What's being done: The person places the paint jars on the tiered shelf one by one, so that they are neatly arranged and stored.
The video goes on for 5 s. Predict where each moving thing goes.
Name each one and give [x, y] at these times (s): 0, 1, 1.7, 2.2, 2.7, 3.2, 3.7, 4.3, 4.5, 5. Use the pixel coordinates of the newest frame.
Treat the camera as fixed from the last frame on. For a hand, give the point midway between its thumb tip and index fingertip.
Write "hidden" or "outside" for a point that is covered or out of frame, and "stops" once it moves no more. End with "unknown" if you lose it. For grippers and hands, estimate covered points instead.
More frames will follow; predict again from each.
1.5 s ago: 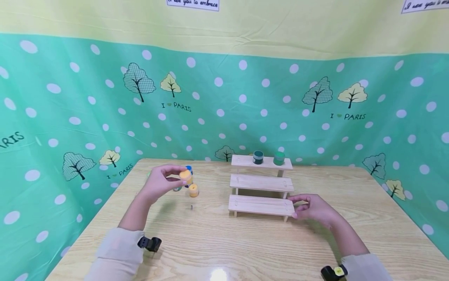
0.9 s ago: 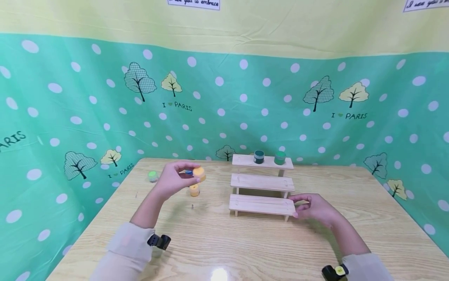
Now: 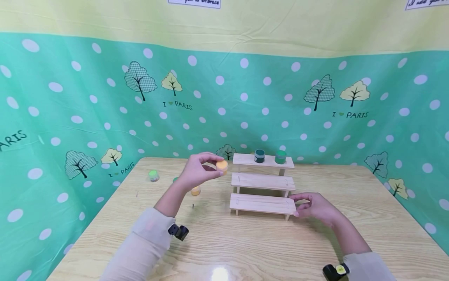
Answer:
pale orange paint jar: [222, 166] [233, 161] [240, 157] stops
left hand: [221, 168] [232, 162] [239, 157] [241, 156] [241, 155] [238, 152] [227, 152] [214, 159] [208, 161] [196, 168]

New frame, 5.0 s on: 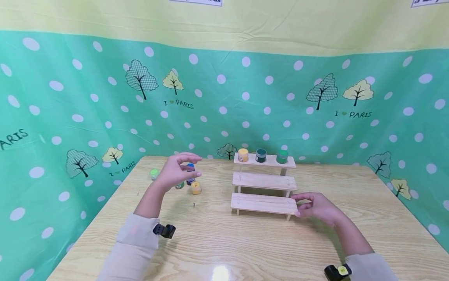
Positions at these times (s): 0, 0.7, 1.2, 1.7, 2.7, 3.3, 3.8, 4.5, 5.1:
green paint jar: [180, 185] [180, 185] [180, 185] [180, 185] [179, 182] [178, 183] [176, 181] [184, 176] [192, 174]
left hand: [198, 168] [180, 172] [175, 176] [173, 177] [177, 179] [177, 181] [174, 178] [181, 175] [191, 173]

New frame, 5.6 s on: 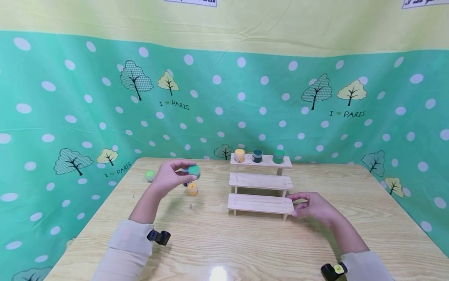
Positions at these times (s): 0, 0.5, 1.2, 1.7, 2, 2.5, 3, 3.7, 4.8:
green paint jar: [194, 172] [202, 173] [214, 174] [225, 176] [234, 178] [248, 182] [261, 180] [274, 181] [280, 180]
left hand: [193, 172] [200, 173] [213, 176] [225, 177] [233, 180] [249, 183] [262, 181] [275, 182] [280, 180]

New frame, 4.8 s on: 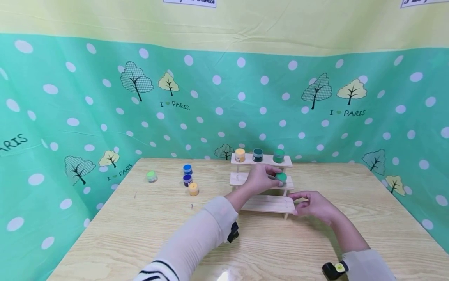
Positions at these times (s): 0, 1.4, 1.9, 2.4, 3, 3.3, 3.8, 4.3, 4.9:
left hand: [281, 179] [270, 180] [260, 181] [249, 183] [232, 181] [225, 181] [212, 180] [200, 182] [194, 184]

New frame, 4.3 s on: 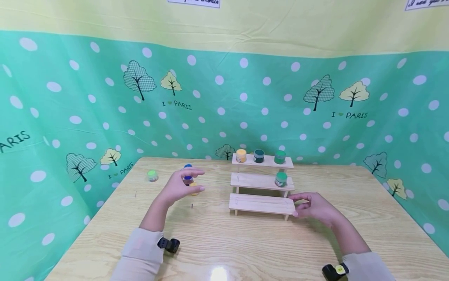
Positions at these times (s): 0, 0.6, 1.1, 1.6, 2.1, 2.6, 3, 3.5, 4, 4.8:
yellow-orange paint jar: [194, 193] [194, 193] [194, 188] [197, 190] [203, 195] [205, 190] [207, 184] [214, 181] [221, 180] [236, 178]
left hand: [201, 181] [194, 184] [193, 186] [195, 192] [202, 196] [203, 190] [205, 185] [212, 182] [219, 180] [234, 178]

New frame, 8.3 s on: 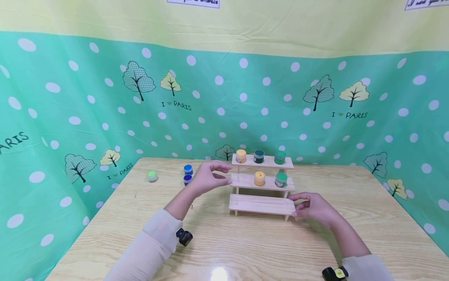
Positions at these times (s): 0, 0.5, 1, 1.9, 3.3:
left hand: [229, 176] [217, 174] [206, 175] [189, 177] [186, 181]

